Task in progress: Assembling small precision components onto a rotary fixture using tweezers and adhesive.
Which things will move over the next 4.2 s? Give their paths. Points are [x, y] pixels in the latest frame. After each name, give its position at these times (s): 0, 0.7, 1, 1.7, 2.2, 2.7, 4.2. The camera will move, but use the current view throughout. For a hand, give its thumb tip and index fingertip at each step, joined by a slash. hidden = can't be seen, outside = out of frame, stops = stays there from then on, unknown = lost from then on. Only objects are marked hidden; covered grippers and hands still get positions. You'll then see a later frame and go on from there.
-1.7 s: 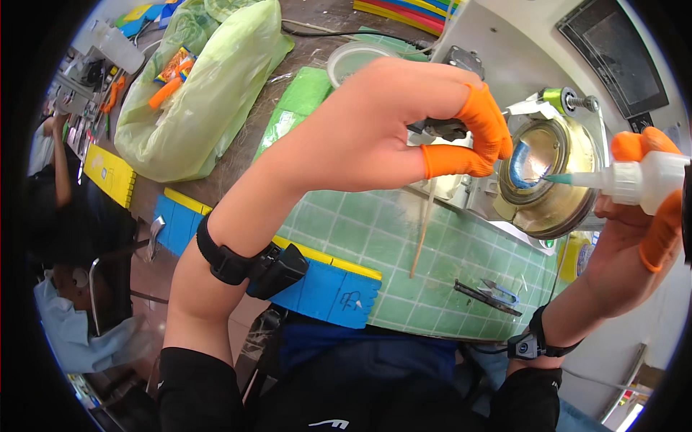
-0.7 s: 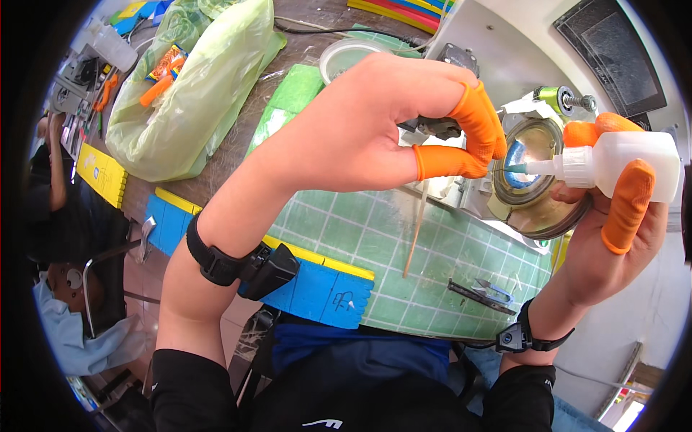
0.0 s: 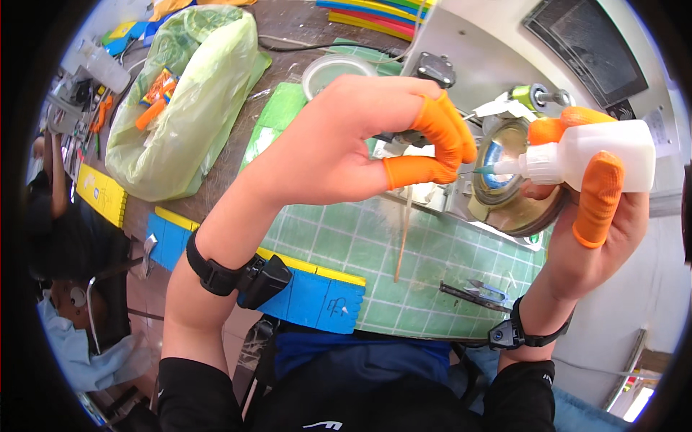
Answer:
white needle-tip glue bottle: [589, 157] [657, 242] [635, 227] [619, 242] stops
black tweezers: [475, 298] [475, 298] [475, 298] [475, 287] [467, 308] [467, 295] [662, 306]
left hand: [437, 177]/[441, 161] [529, 151]/[533, 138] [538, 152]/[549, 136] [496, 159]/[511, 141] [472, 170]/[482, 157] [478, 169]/[487, 155] [428, 191]/[431, 174]
right hand: [610, 172]/[587, 126] [671, 245]/[669, 240] [652, 228]/[651, 228] [537, 320]/[545, 306] [505, 329]/[510, 319] [509, 312]/[516, 303] [659, 337]/[653, 259]

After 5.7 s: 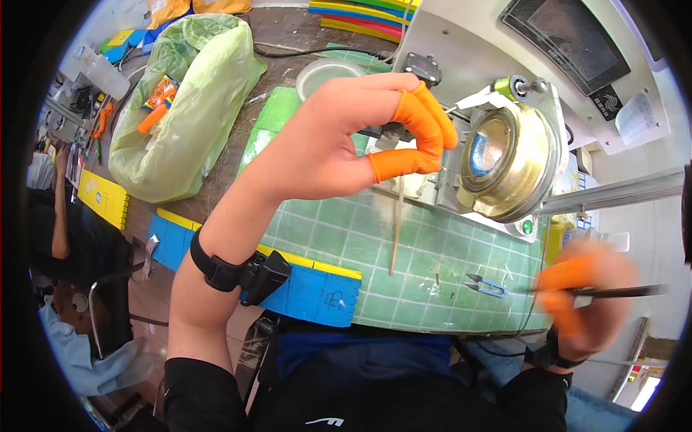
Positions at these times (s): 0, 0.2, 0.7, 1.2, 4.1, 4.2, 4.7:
black tweezers: [600, 292] [471, 287] [450, 328] [450, 328] [450, 328] hidden hidden
left hand: [424, 166]/[425, 152] [428, 160]/[428, 148] [559, 367]/[578, 387] unknown
right hand: [526, 303]/[548, 276] [478, 302]/[486, 287] [616, 271]/[638, 267] [622, 368]/[632, 361] [450, 430]/[468, 408] outside/[472, 408] outside/[485, 431]

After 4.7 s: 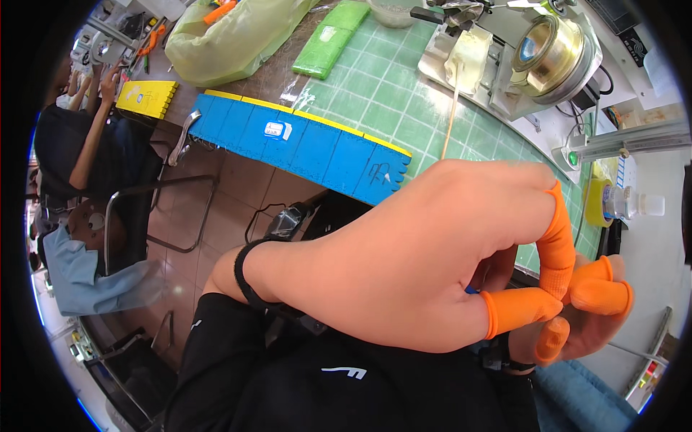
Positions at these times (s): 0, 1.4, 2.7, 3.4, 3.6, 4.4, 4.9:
left hand: [528, 297]/[534, 279] [561, 287]/[579, 277] [537, 294]/[540, 277] [532, 296]/[544, 281] [538, 292]/[553, 283] [550, 288]/[573, 270] [550, 290]/[572, 279]
right hand: [529, 330]/[576, 287] [539, 316]/[574, 266] [520, 316]/[560, 284] [533, 307]/[557, 286] [556, 308]/[572, 283] [530, 318]/[555, 279] [535, 310]/[562, 277]

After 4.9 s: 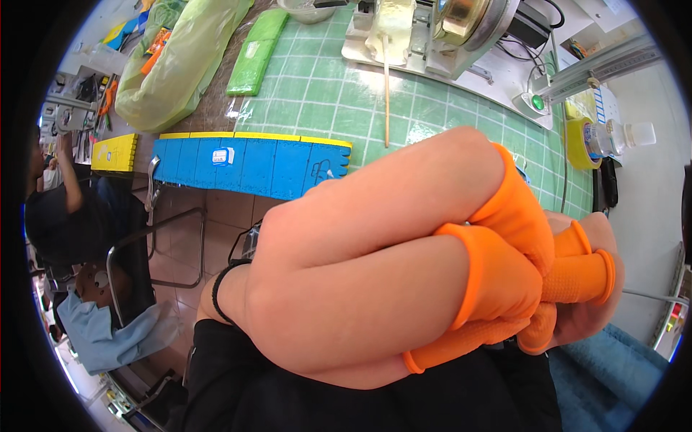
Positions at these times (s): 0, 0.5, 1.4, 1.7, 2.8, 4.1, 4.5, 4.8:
thin wire strand: hidden hidden hidden hidden [529, 307] [555, 294] [553, 301] [551, 308]
left hand: [479, 299]/[502, 288] [500, 290]/[519, 274] [476, 308]/[510, 267] [484, 318]/[515, 280] [457, 307]/[485, 296] [449, 276]/[492, 278] [462, 277]/[479, 277] [467, 296]/[486, 272]
right hand: [480, 315]/[499, 278] [467, 318]/[478, 279] [483, 321]/[504, 281] [494, 335]/[495, 293] [478, 327]/[503, 284] [495, 334]/[528, 265] [481, 336]/[497, 292] [502, 331]/[532, 297]

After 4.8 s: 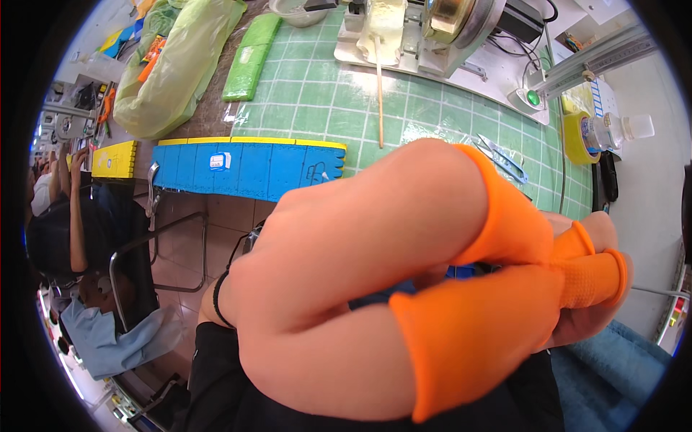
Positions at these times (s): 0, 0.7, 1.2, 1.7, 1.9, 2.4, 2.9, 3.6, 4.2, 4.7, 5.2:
left hand: [446, 292]/[460, 267] [410, 342]/[424, 317] [469, 301]/[490, 286] [441, 374]/[421, 344] [435, 322]/[452, 282] [471, 252]/[511, 220] [461, 263]/[514, 255] [435, 286]/[491, 276] [426, 297]/[491, 277] [444, 284]/[498, 277] [425, 271]/[459, 278]
right hand: [486, 328]/[510, 293] [457, 277]/[471, 255] [501, 233]/[523, 230] [500, 339]/[511, 353] [477, 303]/[489, 294] [493, 264]/[523, 262] [481, 279]/[505, 274] [481, 297]/[516, 285] [480, 295]/[513, 282] [483, 296]/[510, 286] [469, 290]/[498, 281]

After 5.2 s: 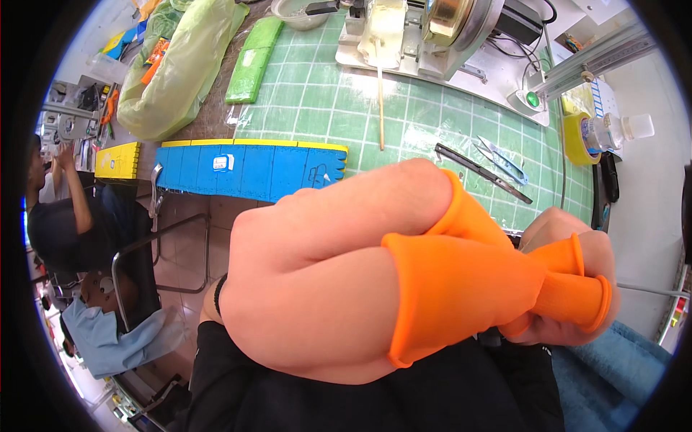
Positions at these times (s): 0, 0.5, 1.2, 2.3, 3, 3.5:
left hand: [434, 275]/[468, 282] [436, 302]/[409, 281] [394, 392]/[391, 394] [476, 276]/[521, 253] unknown
right hand: [476, 294]/[505, 285] [244, 262]/[233, 231] [465, 359]/[531, 321] [577, 425]/[569, 408] [232, 266]/[178, 214] [234, 250]/[188, 213]

